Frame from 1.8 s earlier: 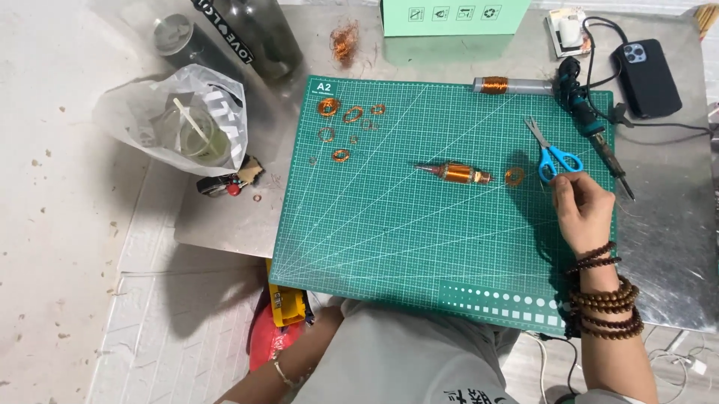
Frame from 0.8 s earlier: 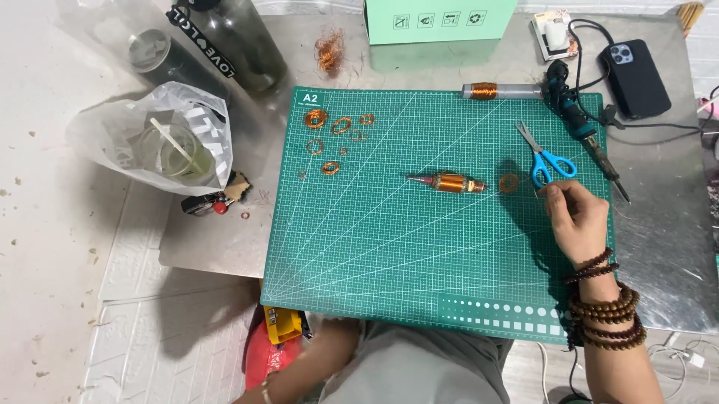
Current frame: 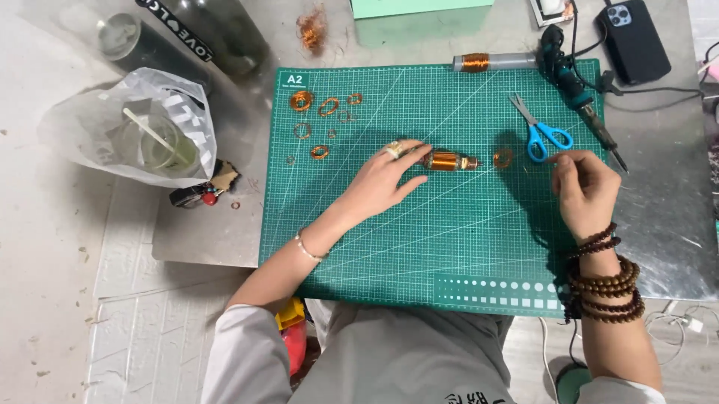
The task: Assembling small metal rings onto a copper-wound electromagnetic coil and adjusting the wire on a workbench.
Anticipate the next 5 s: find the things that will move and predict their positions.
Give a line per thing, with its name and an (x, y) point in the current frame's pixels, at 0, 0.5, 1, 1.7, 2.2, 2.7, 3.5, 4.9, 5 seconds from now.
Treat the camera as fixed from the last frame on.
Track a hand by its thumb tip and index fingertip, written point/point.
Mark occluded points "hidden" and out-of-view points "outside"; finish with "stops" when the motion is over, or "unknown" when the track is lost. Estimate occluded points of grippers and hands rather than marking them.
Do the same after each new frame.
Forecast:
thin copper wire strand: (546, 162) hidden hidden (546, 187) (539, 190) (533, 189) (532, 187) stops
left hand: (425, 179)/(431, 150) (458, 154)/(462, 132) (462, 172)/(458, 168) (459, 175)/(458, 166) (459, 174)/(457, 165) (455, 166)/(459, 161) stops
right hand: (565, 154)/(550, 166) (692, 157)/(687, 167) (694, 167)/(673, 179) (623, 162)/(606, 175) (618, 163)/(599, 177) (617, 163)/(597, 176) (613, 161)/(593, 175) stops

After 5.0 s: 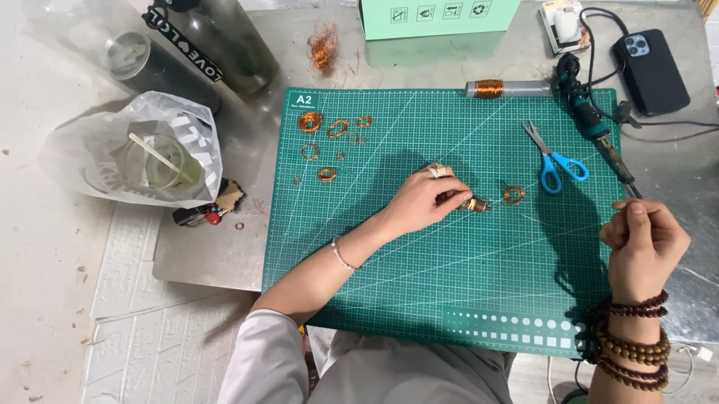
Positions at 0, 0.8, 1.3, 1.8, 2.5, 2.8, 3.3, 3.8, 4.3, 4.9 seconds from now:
thin copper wire strand: (544, 221) (546, 220) (593, 218) (599, 223) (554, 223) (568, 219) (584, 216) (514, 204) hidden hidden
left hand: (468, 197)/(470, 192) (471, 206)/(471, 205) (473, 207)/(473, 209) (476, 209)/(478, 208) (475, 208)/(479, 208) (474, 206)/(477, 207) (477, 199)/(481, 201) (496, 186)/(501, 187) (513, 197)/(514, 196) (526, 200)/(526, 197)
right hand: (635, 201)/(613, 214) (634, 198)/(613, 210) (716, 205)/(704, 213) unknown

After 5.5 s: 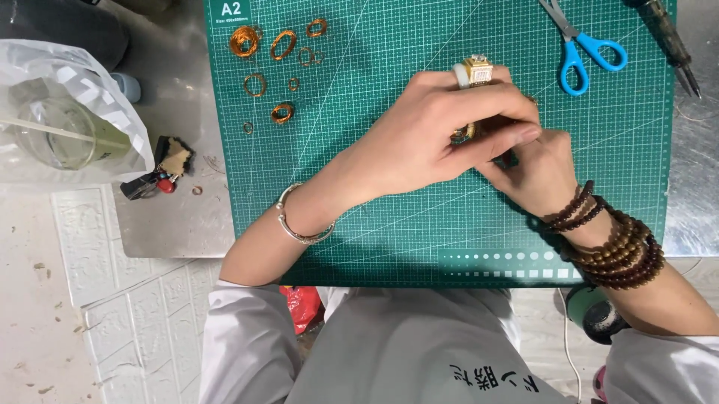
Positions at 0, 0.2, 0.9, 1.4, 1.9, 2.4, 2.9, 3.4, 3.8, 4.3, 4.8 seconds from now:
copper-wound motor armature: (457, 136) (457, 136) (442, 131) (440, 130) (440, 131) (440, 130) (439, 129) (439, 127) (440, 128) (443, 117) (443, 117)
thin copper wire strand: hidden hidden (463, 140) (465, 141) (465, 140) (458, 137) (466, 136) (466, 134) (467, 132) (485, 146) (463, 171)
left hand: (533, 135)/(531, 128) (526, 141)/(528, 131) (400, 131)/(407, 120) (416, 142)/(420, 125) (413, 138)/(419, 127) (413, 137)/(421, 128) (415, 136)/(422, 127) (416, 134)/(423, 127) (418, 133)/(424, 125) (439, 165)/(434, 144) (449, 170)/(448, 176)
right hand: (474, 151)/(499, 133) (471, 150)/(497, 125) (466, 141)/(472, 147) (474, 146)/(479, 144) (473, 142)/(477, 140) (470, 138)/(470, 142) (473, 136)/(471, 142) (471, 136)/(472, 142) (472, 133)/(471, 139) (491, 144)/(492, 155) (473, 168)/(470, 179)

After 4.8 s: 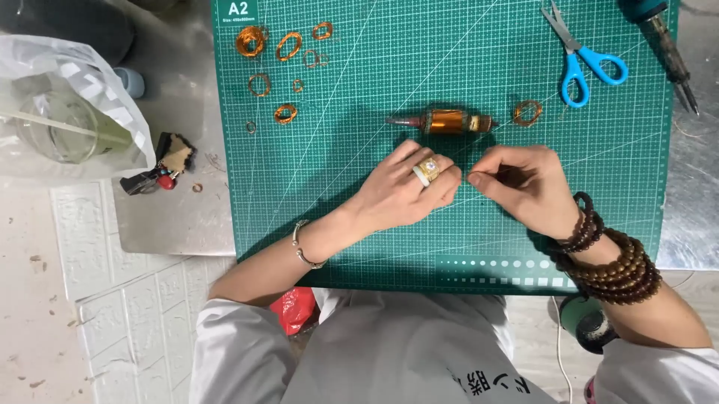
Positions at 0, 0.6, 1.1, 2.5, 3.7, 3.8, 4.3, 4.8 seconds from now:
thin copper wire strand: (465, 178) (509, 126) (500, 132) (465, 158) (494, 133) (494, 135) (488, 136) (469, 140)
left hand: (451, 177)/(450, 183) (436, 137)/(435, 105) (437, 142)/(438, 115) (459, 158)/(455, 159) (429, 145)/(441, 112) (429, 144)/(440, 115) (429, 144)/(440, 121) (426, 147)/(441, 126)
right hand: (474, 175)/(471, 186) (524, 128)/(525, 141) (515, 135)/(519, 148) (469, 166)/(463, 160) (504, 135)/(501, 137) (503, 134)/(501, 137) (491, 138)/(492, 138) (479, 141)/(474, 139)

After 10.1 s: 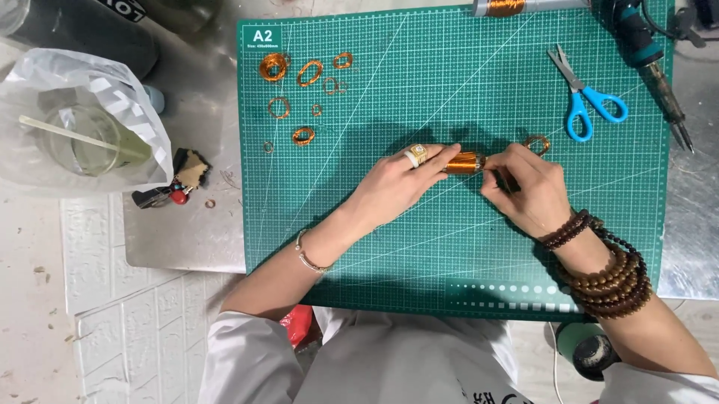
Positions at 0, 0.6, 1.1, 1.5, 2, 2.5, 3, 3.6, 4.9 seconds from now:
thin copper wire strand: (482, 167) (483, 167) (488, 172) (506, 161) (483, 169) (483, 164) (486, 166) stops
left hand: (442, 175)/(456, 147) (442, 176)/(455, 155) stops
right hand: (485, 168)/(484, 171) (486, 166)/(488, 169) (491, 191)/(490, 170) (515, 165)/(511, 160) (488, 175)/(489, 170) (490, 170)/(489, 174) (491, 170)/(491, 181) (496, 175)/(494, 172) (495, 169)/(489, 170)

